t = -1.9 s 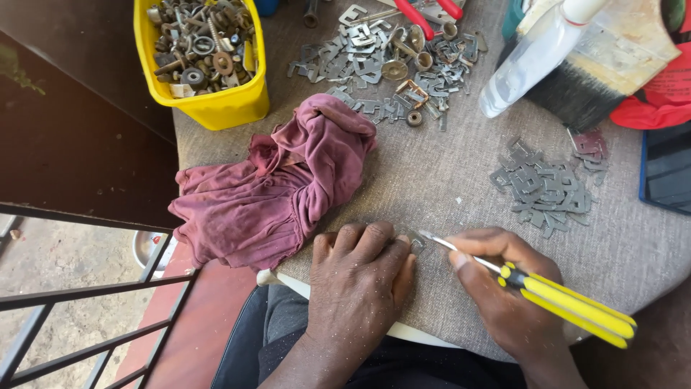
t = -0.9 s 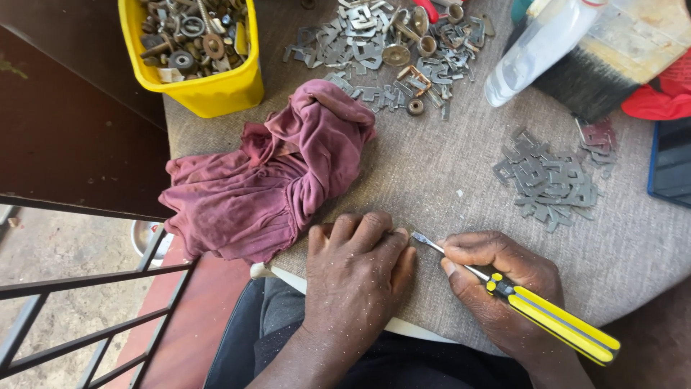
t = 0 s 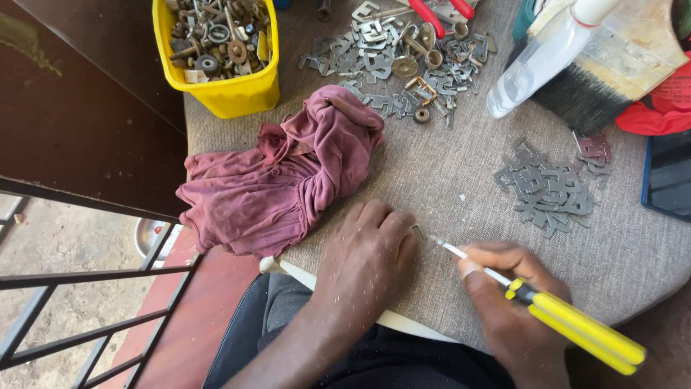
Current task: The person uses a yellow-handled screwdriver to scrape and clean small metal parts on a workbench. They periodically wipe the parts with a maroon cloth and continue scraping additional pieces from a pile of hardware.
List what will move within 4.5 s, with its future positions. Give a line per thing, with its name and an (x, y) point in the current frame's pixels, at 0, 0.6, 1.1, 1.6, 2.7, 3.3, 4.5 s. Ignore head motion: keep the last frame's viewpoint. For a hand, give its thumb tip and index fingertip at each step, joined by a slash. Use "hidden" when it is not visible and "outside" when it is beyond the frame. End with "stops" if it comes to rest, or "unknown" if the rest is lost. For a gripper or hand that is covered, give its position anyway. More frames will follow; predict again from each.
yellow and black screwdriver: (536, 299) (505, 303) (500, 303) (487, 296) (494, 294) (500, 296) (496, 287)
left hand: (406, 229)/(407, 226) (403, 240)/(392, 247) (401, 238)/(385, 256) (401, 241)/(386, 255) (408, 242)/(391, 253) (405, 241)/(394, 250) (402, 243)/(391, 254)
right hand: (463, 266)/(465, 261) (442, 265)/(446, 261) (438, 265)/(440, 260) (430, 258)/(432, 249) (438, 255)/(439, 248) (437, 259)/(442, 253) (440, 250)/(441, 240)

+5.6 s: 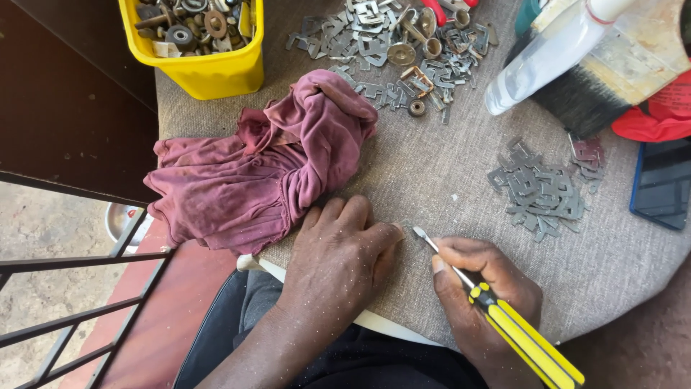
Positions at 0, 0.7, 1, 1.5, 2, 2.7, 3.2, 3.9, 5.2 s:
yellow and black screwdriver: (496, 309) (562, 326) (565, 316) (520, 314) (500, 307) (507, 303) (511, 297) stops
small flat metal plate: (410, 232) (427, 219) stops
left hand: (399, 238)/(383, 247) (410, 219)/(398, 228) (397, 245)/(408, 234) (419, 231)/(419, 229) (421, 257)/(421, 240) (420, 248)/(416, 238) stops
right hand: (436, 262)/(436, 260) (508, 272)/(518, 269) (506, 262)/(516, 261) (460, 260)/(466, 260) (450, 253)/(456, 249) (451, 249)/(457, 247) (455, 245)/(458, 243) stops

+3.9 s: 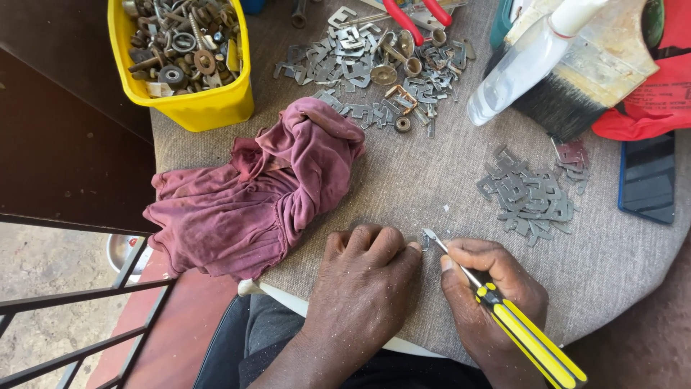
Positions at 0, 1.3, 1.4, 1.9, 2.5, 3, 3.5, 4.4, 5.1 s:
yellow and black screwdriver: (502, 309) (499, 312) (501, 315) (485, 327) (511, 327) (504, 322) (498, 312) (497, 310) (491, 310)
right hand: (444, 261)/(448, 259) (444, 261)/(447, 261) (442, 265)/(447, 265) (435, 272)/(441, 275) (452, 276)/(459, 276) (445, 270)/(448, 267) (444, 261)/(445, 259) (441, 259)/(443, 260) (440, 255)/(441, 253)

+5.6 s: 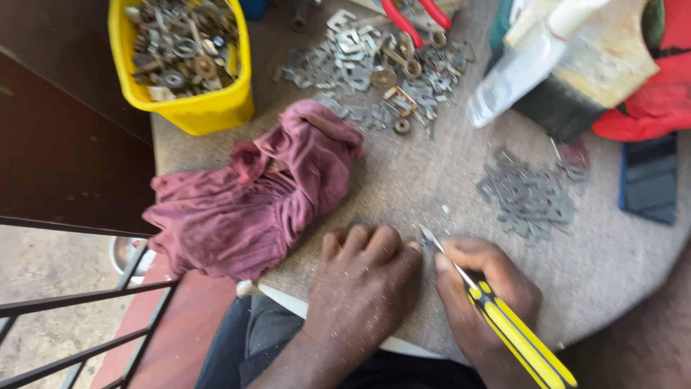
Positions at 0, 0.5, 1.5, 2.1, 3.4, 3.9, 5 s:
yellow and black screwdriver: (493, 308) (513, 327) (536, 330) (512, 337) (498, 315) (490, 303) (509, 301)
small flat metal plate: (416, 236) (420, 233) (400, 244) (404, 252) (411, 248) stops
left hand: (413, 268)/(404, 267) (409, 261)/(404, 266) (424, 261)/(399, 270) (410, 260)/(387, 249) (413, 256)/(396, 243) (411, 256)/(395, 245) (403, 255)/(398, 234)
right hand: (446, 258)/(446, 252) (453, 281)/(453, 280) (465, 277)/(469, 274) (446, 288)/(449, 282) (437, 271)/(436, 263) (430, 263)/(431, 251) (439, 264)/(438, 260)

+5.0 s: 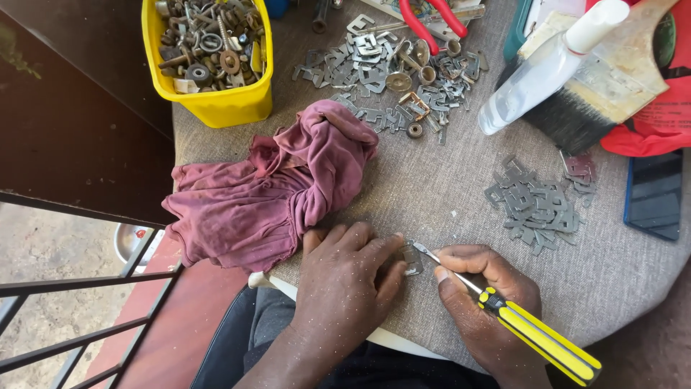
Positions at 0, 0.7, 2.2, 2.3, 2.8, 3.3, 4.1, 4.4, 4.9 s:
yellow and black screwdriver: (505, 311) (502, 313) (496, 314) (497, 311) (496, 303) (499, 306) (569, 322) (533, 330) (503, 350)
small flat metal plate: (411, 258) (413, 256) (407, 256) (410, 258) (409, 254) (410, 253) (421, 268) (425, 253) (421, 254)
left hand: (404, 261)/(401, 239) (412, 256)/(394, 258) (406, 255)/(387, 257) (409, 258)/(387, 264) (409, 259)/(387, 258) (411, 258)/(388, 257) (422, 273)/(420, 273) (423, 253)/(403, 259) (416, 253)/(404, 261)
right hand: (439, 271)/(439, 268) (438, 270)/(439, 268) (431, 270)/(434, 268) (433, 269)/(434, 265) (433, 262)/(433, 259) (437, 264)/(436, 262) (501, 267)/(512, 262) (462, 280)/(464, 275) (445, 295)/(449, 293)

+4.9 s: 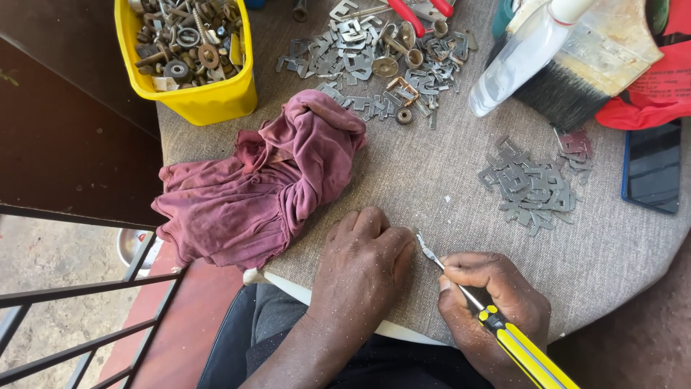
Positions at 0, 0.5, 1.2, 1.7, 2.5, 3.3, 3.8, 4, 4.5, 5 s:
yellow and black screwdriver: (502, 331) (506, 329) (503, 323) (504, 314) (508, 314) (503, 299) (501, 302) (501, 304) (493, 299) (493, 299)
left hand: (413, 239)/(401, 248) (412, 237)/(396, 249) (411, 238)/(396, 252) (412, 240)/(398, 249) (409, 238)/(395, 251) (409, 237)/(395, 252) (409, 238)/(393, 251) (408, 239)/(394, 254) (403, 232)/(390, 247) (399, 233)/(389, 248)
right hand: (443, 280)/(447, 277) (445, 279)/(447, 279) (443, 276)/(445, 271) (442, 269)/(444, 268) (444, 269)/(446, 269) (440, 257)/(441, 251) (441, 259)/(441, 251) (441, 261)/(440, 253) (433, 256)/(435, 248) (430, 256)/(433, 250)

